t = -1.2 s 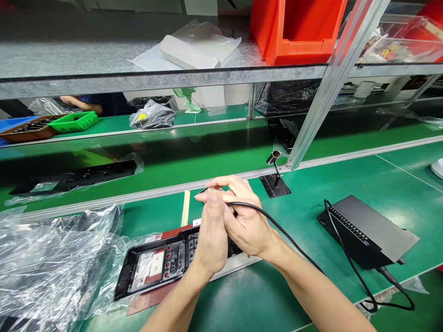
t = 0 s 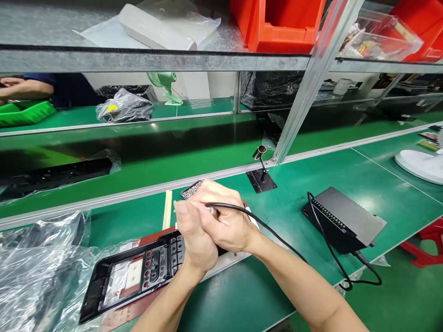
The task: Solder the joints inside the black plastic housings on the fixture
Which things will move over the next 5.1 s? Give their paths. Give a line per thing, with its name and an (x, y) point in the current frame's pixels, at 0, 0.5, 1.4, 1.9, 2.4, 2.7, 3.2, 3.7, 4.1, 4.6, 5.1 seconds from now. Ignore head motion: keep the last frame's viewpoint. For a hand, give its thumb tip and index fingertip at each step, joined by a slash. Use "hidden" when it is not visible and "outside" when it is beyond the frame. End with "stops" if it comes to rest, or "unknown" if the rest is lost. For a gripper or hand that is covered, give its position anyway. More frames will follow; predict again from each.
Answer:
left hand: (181, 197)/(227, 211) (186, 195)/(225, 211) (189, 196)/(212, 217) unknown
right hand: (192, 204)/(186, 216) (194, 203)/(190, 215) (194, 203)/(190, 210) (190, 207)/(201, 222) (193, 209)/(190, 213) (197, 201)/(189, 212) (192, 204)/(190, 212) (192, 205)/(189, 215) (191, 205)/(189, 212) (188, 207)/(187, 212) (195, 205)/(187, 215)

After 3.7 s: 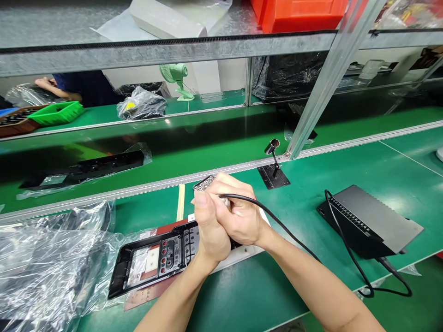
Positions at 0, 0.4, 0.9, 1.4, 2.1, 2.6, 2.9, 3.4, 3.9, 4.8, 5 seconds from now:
yellow-handled soldering iron with black cord: (226, 205) (225, 205) (226, 205) (225, 205) (226, 205) (226, 211) (207, 226) (209, 231) stops
left hand: (201, 188)/(248, 204) (203, 190)/(247, 202) (206, 190)/(242, 207) (208, 191)/(234, 212) (207, 192)/(237, 205) (214, 196)/(247, 205) (181, 213)/(218, 226) (189, 225)/(190, 227) (193, 229)/(191, 239) stops
right hand: (202, 201)/(200, 210) (201, 201)/(199, 207) (198, 203)/(197, 208) (205, 201)/(197, 211) (204, 201)/(200, 207) (210, 200)/(194, 210) (209, 198)/(192, 208) (214, 195)/(218, 221) (217, 196)/(218, 222) (214, 199)/(215, 226) (215, 200)/(216, 226)

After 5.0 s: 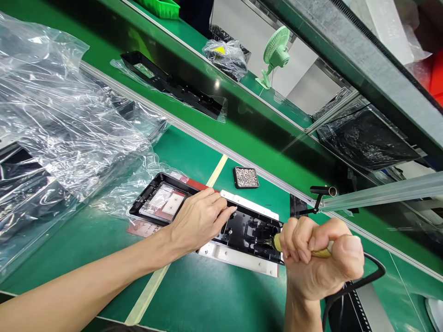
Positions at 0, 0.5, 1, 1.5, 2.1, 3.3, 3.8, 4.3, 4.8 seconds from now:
right hand: (340, 231)/(319, 253) (340, 233)/(319, 254) (342, 234)/(318, 254) (341, 234)/(317, 254) (342, 236)/(318, 255) (343, 239)/(318, 257) (342, 239)/(318, 259) (344, 242)/(318, 258) (344, 243)/(319, 258)

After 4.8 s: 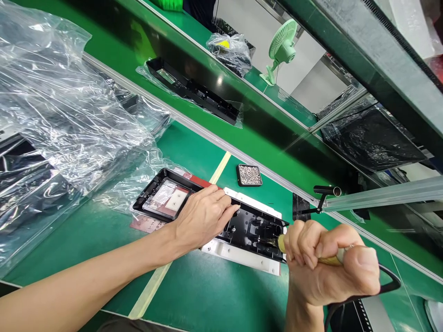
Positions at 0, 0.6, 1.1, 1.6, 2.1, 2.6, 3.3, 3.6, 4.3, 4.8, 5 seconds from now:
right hand: (356, 246)/(328, 261) (358, 249)/(330, 263) (356, 246)/(329, 263) (356, 247)/(329, 262) (354, 246)/(327, 260) (353, 246)/(328, 263) (354, 246)/(325, 260) (353, 246)/(324, 259) (350, 240)/(323, 259) (351, 234)/(324, 254) (355, 234)/(325, 254)

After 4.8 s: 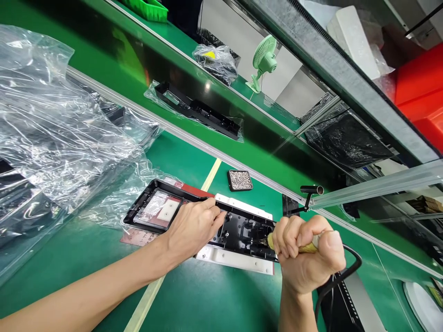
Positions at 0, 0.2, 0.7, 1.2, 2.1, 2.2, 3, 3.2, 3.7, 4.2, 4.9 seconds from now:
yellow-handled soldering iron with black cord: (284, 243) (284, 242) (288, 241) (287, 239) (289, 239) (289, 240) (299, 226) (293, 224) (291, 223) (289, 216) (308, 219)
right hand: (326, 227)/(306, 247) (329, 227)/(307, 247) (332, 233)/(315, 254) (326, 227)/(311, 246) (321, 233)/(318, 254) (325, 239)/(322, 259) (341, 207)/(334, 232) (334, 204)/(324, 229) (328, 204)/(320, 226) (323, 192)/(308, 217) (320, 191)/(307, 214)

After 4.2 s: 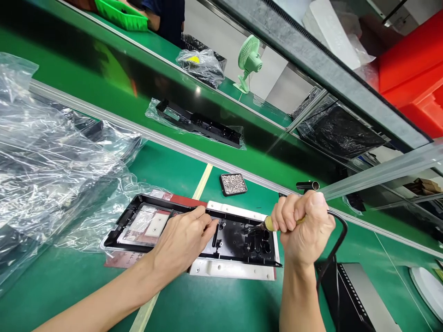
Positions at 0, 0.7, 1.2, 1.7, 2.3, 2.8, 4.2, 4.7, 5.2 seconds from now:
yellow-handled soldering iron with black cord: (281, 220) (300, 222) (301, 224) (303, 223) (302, 221) (296, 223) (309, 225) (313, 219) (307, 214)
right hand: (313, 192)/(300, 219) (309, 191)/(299, 216) (305, 193)/(295, 216) (308, 194)/(298, 217) (304, 192)/(295, 215) (298, 193)/(292, 216) (315, 196)/(289, 181) (300, 194)/(281, 184) (296, 191)/(276, 201)

